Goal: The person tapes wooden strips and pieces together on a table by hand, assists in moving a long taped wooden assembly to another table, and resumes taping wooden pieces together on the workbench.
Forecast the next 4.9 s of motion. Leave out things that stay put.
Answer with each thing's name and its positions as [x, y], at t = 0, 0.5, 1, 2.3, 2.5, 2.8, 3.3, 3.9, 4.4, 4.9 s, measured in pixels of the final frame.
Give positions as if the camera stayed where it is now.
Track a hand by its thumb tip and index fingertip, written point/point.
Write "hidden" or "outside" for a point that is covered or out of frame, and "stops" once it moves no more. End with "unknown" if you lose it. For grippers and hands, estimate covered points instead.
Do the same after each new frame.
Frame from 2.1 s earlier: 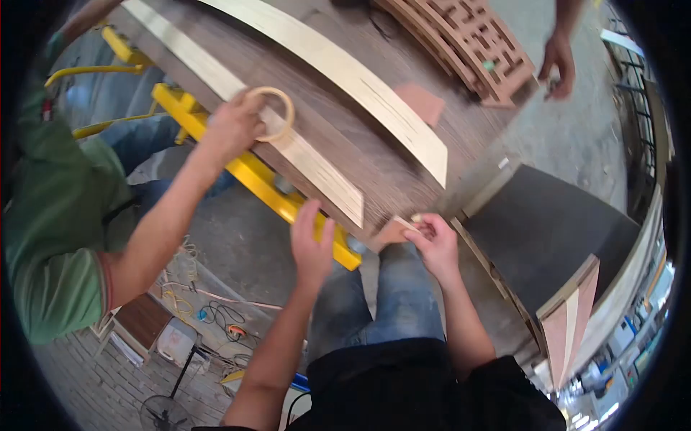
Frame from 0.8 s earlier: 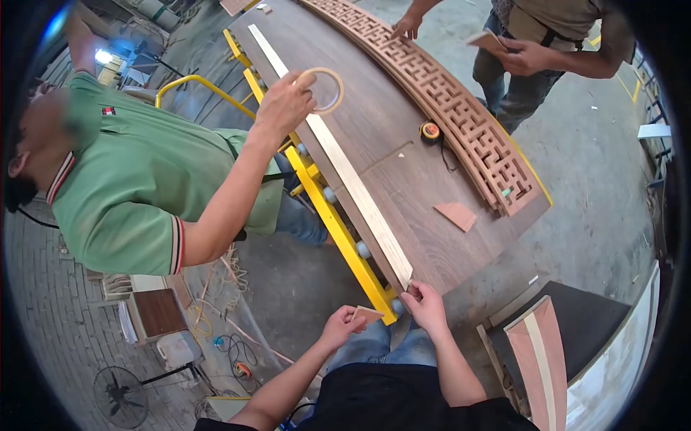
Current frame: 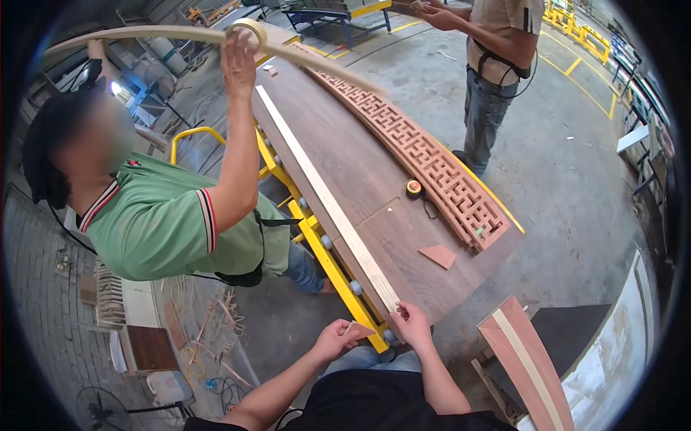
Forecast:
small triangular wood piece: [360, 331] [365, 331] [383, 320] [396, 318] stops
long pale wooden strip with mitred ends: [211, 36] [211, 36] [365, 215] [378, 257] [379, 257] [380, 259] [382, 262] stops
long pale wooden strip with mitred ends: [314, 179] [314, 179] [314, 179] [364, 259] [366, 258] [368, 260] [372, 263] stops
left hand: [357, 333]/[355, 329] [360, 329]/[359, 328] [375, 321]/[376, 321] [395, 323]/[390, 316] stops
right hand: [393, 314]/[399, 305] [400, 326]/[407, 318] [426, 298]/[430, 290] [410, 305]/[408, 291] stops

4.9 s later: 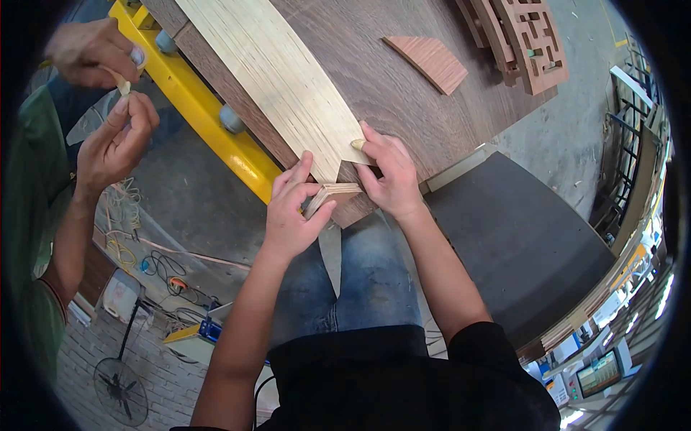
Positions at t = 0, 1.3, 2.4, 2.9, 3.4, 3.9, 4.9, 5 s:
small triangular wood piece: [333, 192] [359, 180] [353, 175] [354, 175] [356, 194] [364, 184] [353, 177] [354, 176]
long pale wooden strip with mitred ends: [296, 67] [315, 108] stops
long pale wooden strip with mitred ends: [265, 83] [285, 138] stops
left hand: [330, 206]/[316, 192] [346, 205]/[331, 178] [333, 198]/[323, 182] [327, 198]/[320, 183] [344, 215]/[330, 201] [374, 223]/[359, 192] [338, 198]/[315, 178] [336, 197]/[315, 177]
right hand: [362, 164]/[362, 146] [361, 193]/[386, 169] [361, 183]/[368, 143] [372, 179]/[376, 141] [376, 203]/[394, 180] [368, 215]/[376, 196] [366, 186]/[380, 153] [363, 187]/[379, 153]

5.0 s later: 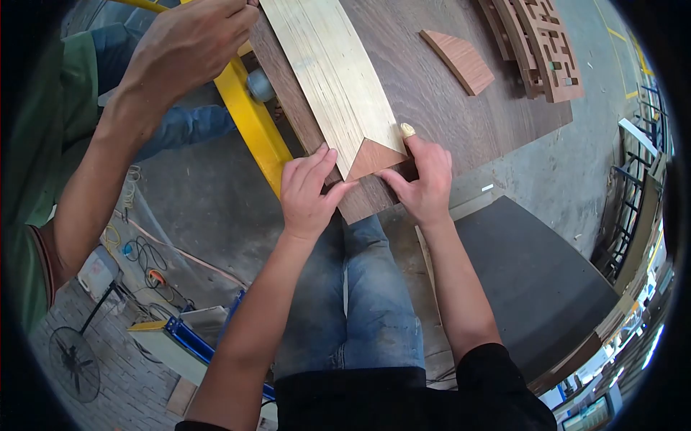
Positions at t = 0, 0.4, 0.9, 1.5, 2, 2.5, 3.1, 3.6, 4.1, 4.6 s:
left hand: [349, 184]/[332, 150] [345, 185]/[333, 151] [340, 186]/[332, 153] [339, 184]/[334, 156] [343, 178]/[339, 166] [349, 182]/[341, 160] [358, 180]/[342, 158] [323, 150]/[341, 135] [353, 181]/[344, 156] [350, 181]/[340, 156]
right hand: [381, 175]/[405, 134] [381, 173]/[404, 133] [386, 172]/[407, 130] [402, 166]/[415, 139] [387, 171]/[410, 129] [391, 170]/[409, 130] [397, 167]/[404, 121] stops

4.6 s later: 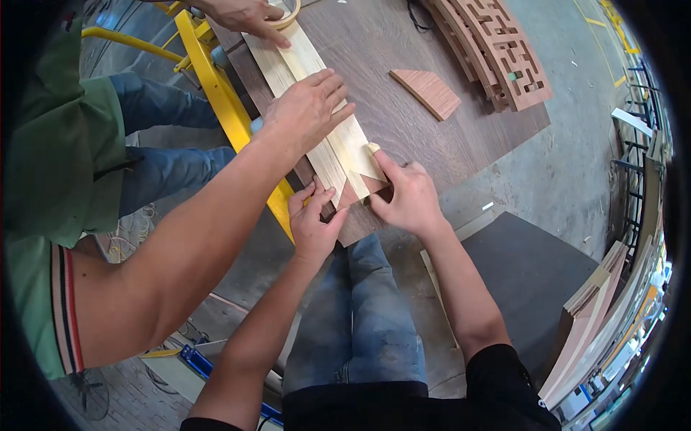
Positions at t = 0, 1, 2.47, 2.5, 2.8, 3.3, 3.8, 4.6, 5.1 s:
left hand: [341, 209]/[330, 189] [341, 210]/[331, 182] [345, 202]/[352, 185] [345, 203]/[352, 186] [332, 207]/[325, 175] [285, 78]/[284, 52] outside outside outside
right hand: [376, 194]/[374, 154] [347, 168]/[376, 133] [372, 198]/[372, 163] [372, 199]/[370, 166] [350, 194]/[363, 144] [283, 110]/[329, 74] stops

